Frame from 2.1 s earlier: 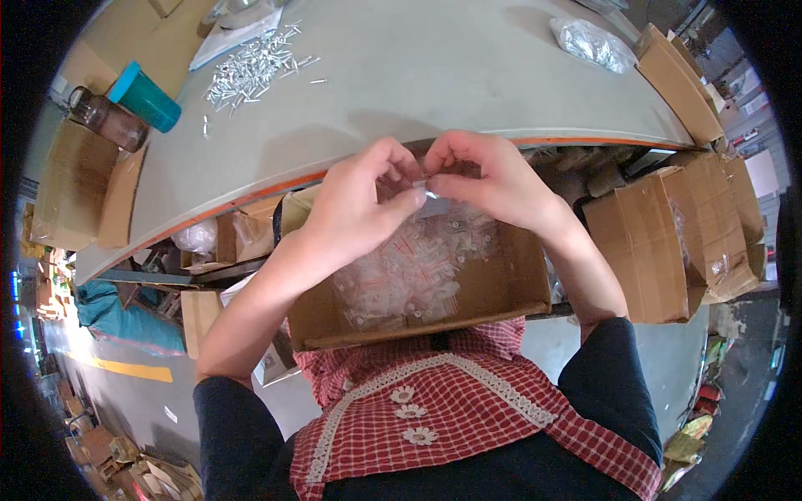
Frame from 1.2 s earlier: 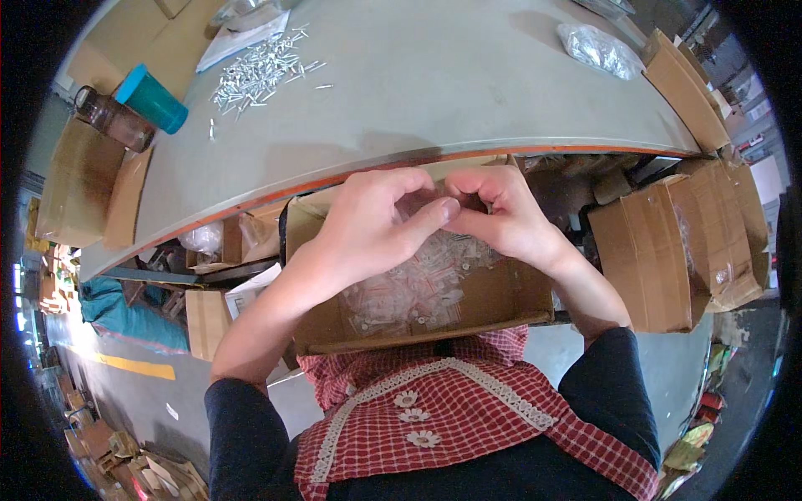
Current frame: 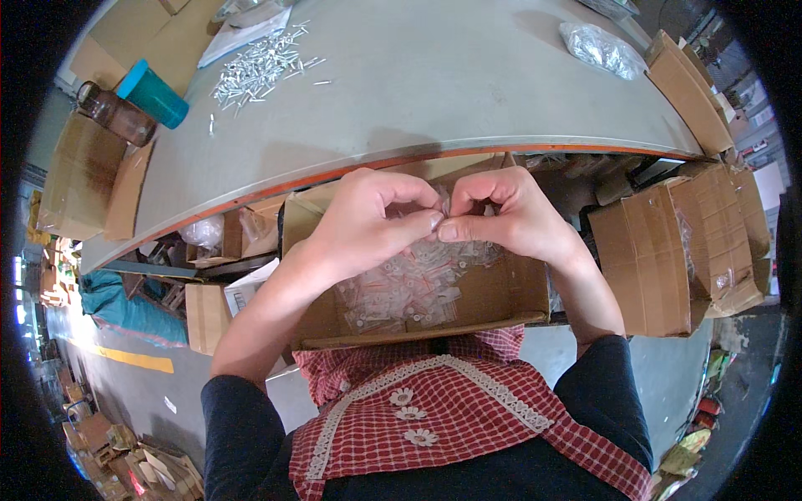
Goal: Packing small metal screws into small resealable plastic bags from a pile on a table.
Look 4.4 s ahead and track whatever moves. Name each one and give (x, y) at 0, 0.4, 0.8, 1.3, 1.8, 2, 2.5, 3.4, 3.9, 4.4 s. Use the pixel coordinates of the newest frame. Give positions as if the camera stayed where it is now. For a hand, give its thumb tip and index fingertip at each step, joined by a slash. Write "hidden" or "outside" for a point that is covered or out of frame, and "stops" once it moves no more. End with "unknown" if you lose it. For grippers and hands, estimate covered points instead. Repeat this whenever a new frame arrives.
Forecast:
small clear resealable bag: (442, 213) (443, 212) (439, 211) (446, 208) (442, 159) (412, 140) (268, 110) (293, 110) (301, 109) (300, 106)
pinch of small silver screws: hidden hidden hidden hidden hidden hidden hidden (355, 47) (293, 91) (281, 92)
left hand: (436, 219)/(438, 220) (432, 215)/(430, 215) (430, 217)/(429, 219) (440, 230)/(423, 224) (436, 185)/(438, 133) (401, 157)/(394, 119) (293, 102)/(285, 100) (300, 109)/(286, 101) (310, 113)/(292, 97) (310, 112)/(290, 97)
right hand: (443, 236)/(454, 229) (444, 237)/(456, 228) (440, 238)/(453, 224) (456, 219)/(470, 215) (446, 154)/(456, 136) (418, 131)/(425, 115) (337, 66)/(337, 61) (361, 43)/(361, 45) (305, 87)/(299, 88) (291, 80)/(279, 73)

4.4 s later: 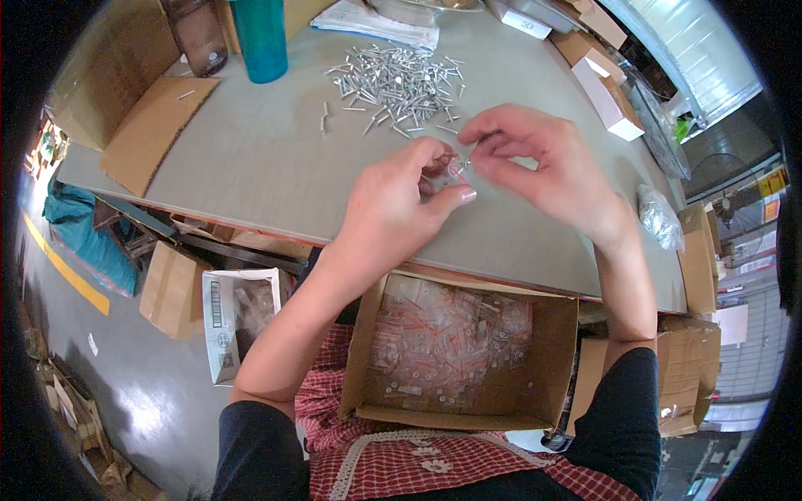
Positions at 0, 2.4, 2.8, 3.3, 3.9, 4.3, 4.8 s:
small clear resealable bag: (449, 173) (513, 265) (545, 322) (672, 384) hidden hidden hidden
small clear resealable bag: hidden hidden hidden hidden (522, 347) (514, 340) (528, 316)
pinch of small silver screws: (464, 162) (514, 284) (544, 337) hidden hidden hidden hidden
left hand: (465, 193)/(448, 160) (523, 247)/(517, 243) (569, 307)/(562, 310) (464, 330)/(469, 310) (519, 329)/(519, 324) (519, 332)/(511, 322) (533, 317)/(519, 319)
right hand: (484, 160)/(472, 139) (550, 260)/(542, 250) (574, 322)/(562, 322) (635, 365)/(640, 357) (533, 347)/(527, 312) (530, 333)/(527, 315) (545, 331)/(539, 318)

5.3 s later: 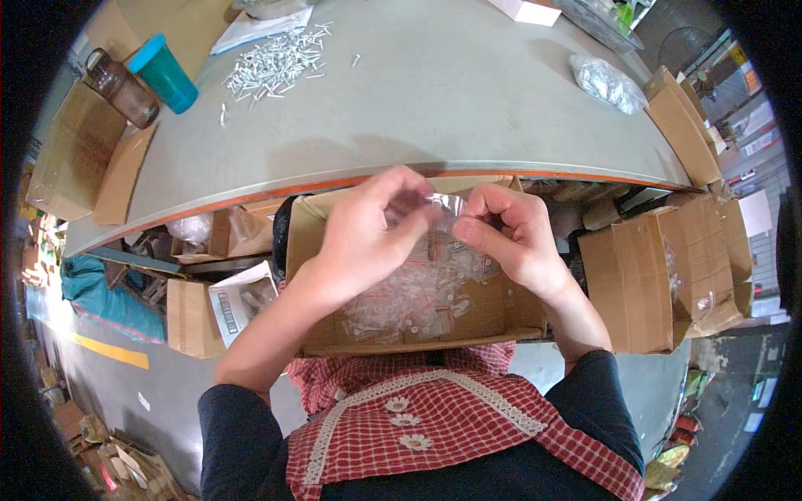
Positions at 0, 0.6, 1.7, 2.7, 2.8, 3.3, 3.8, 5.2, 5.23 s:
small clear resealable bag: (444, 210) (447, 233) (436, 235) (439, 212) (439, 182) (380, 124) (299, 100) stops
left hand: (431, 202)/(424, 196) (446, 244)/(435, 254) (430, 246)/(421, 248) (431, 222)/(415, 221) (426, 205)/(417, 191) (385, 138)/(380, 107) (309, 100)/(296, 91) (314, 106)/(299, 90) (314, 106)/(299, 89)
right hand: (458, 227)/(474, 233) (447, 260)/(466, 260) (437, 266)/(449, 255) (453, 208)/(464, 205) (454, 191)/(466, 190) (409, 113)/(410, 121) (339, 70)/(344, 67) (356, 74)/(356, 64) (364, 74)/(364, 64)

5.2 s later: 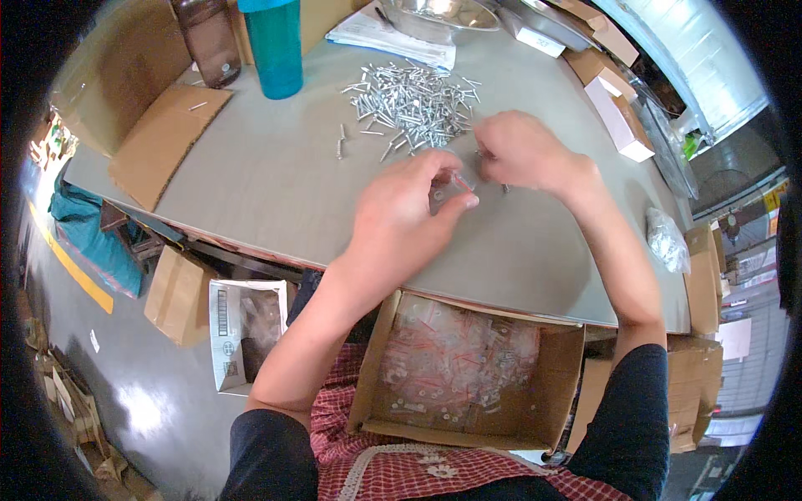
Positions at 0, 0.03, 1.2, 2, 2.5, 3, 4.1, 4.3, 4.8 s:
small clear resealable bag: (450, 187) (450, 187) (478, 179) (451, 192) (462, 185) (381, 158) (477, 157) (476, 173) (472, 215)
pinch of small silver screws: hidden hidden (485, 186) (449, 195) (457, 190) hidden (475, 163) (474, 178) (463, 218)
left hand: (464, 199)/(455, 170) (465, 200)/(456, 170) (481, 210)/(481, 158) (465, 197)/(454, 149) (468, 198)/(460, 144) (410, 148)/(384, 113) (450, 185)/(450, 145) (454, 188)/(452, 171) (466, 197)/(463, 193)
right hand: (491, 161)/(494, 151) (496, 164)/(499, 153) (502, 179)/(497, 169) (504, 180)/(499, 165) (500, 189)/(482, 170) (438, 211)/(426, 196) (505, 158)/(499, 157) (499, 164)/(488, 161) (491, 204)/(486, 197)

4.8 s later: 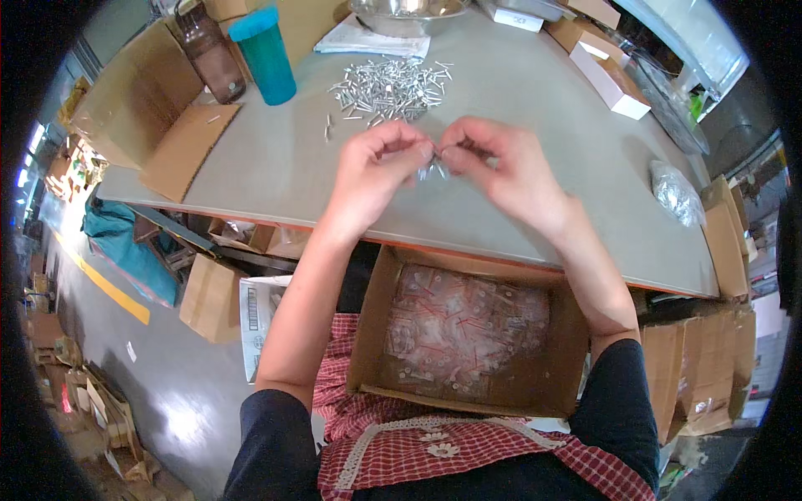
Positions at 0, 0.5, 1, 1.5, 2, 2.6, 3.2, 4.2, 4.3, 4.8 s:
small clear resealable bag: (434, 164) (549, 296) (705, 359) hidden hidden hidden hidden hidden hidden hidden
small clear resealable bag: hidden hidden hidden (523, 301) (541, 307) (540, 335) (546, 338) (513, 188) (488, 162) (418, 144)
pinch of small silver screws: (432, 172) (538, 298) hidden hidden hidden hidden hidden hidden hidden hidden
left hand: (431, 152)/(430, 150) (540, 266)/(533, 269) (503, 325)/(496, 302) (517, 304)/(505, 295) (540, 323)/(532, 312) (536, 332)/(536, 326) (541, 336)/(531, 338) (495, 217)/(509, 169) (470, 189)/(476, 144) (424, 150)/(417, 125)
right hand: (453, 154)/(451, 150) (554, 283)/(553, 273) (678, 351)/(678, 343) (595, 319)/(596, 300) (555, 322)/(556, 307) (545, 346)/(551, 345) (547, 349)/(552, 355) (512, 190)/(521, 169) (489, 160)/(493, 143) (458, 118)/(461, 109)

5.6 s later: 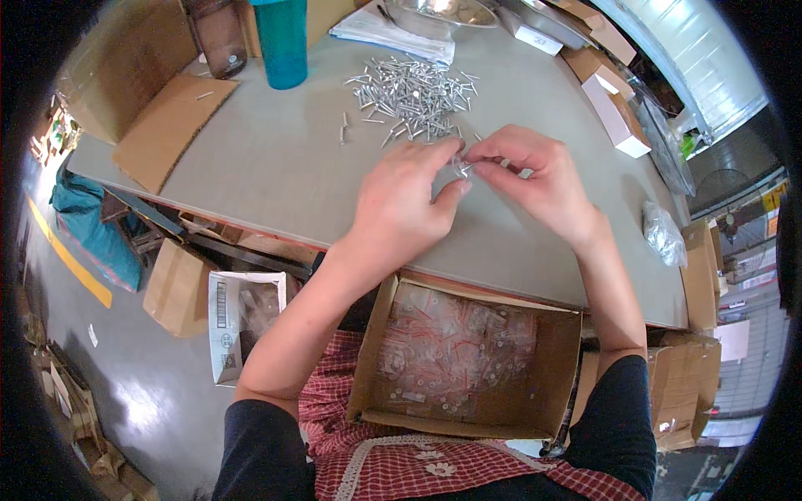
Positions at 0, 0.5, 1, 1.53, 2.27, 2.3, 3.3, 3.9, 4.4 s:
small clear resealable bag: (456, 169) (406, 146) (408, 154) (440, 173) (497, 166) (502, 174) (586, 364) hidden hidden
small clear resealable bag: hidden hidden hidden hidden hidden hidden hidden (484, 327) (520, 351)
pinch of small silver screws: (465, 164) (399, 155) (401, 160) (435, 181) hidden hidden (578, 373) hidden hidden
left hand: (459, 185)/(456, 145) (421, 151)/(413, 119) (424, 157)/(419, 130) (452, 181)/(447, 139) (464, 189)/(463, 127) (463, 189)/(460, 130) (559, 345)/(545, 345) (484, 328)/(479, 319) (533, 330)/(531, 320)
right hand: (484, 168)/(472, 154) (478, 148)/(478, 136) (462, 114)/(467, 110) (486, 143)/(479, 137) (524, 164)/(519, 158) (524, 174)/(519, 171) (615, 354)/(603, 365) (593, 348)/(598, 333) (539, 354)/(532, 345)

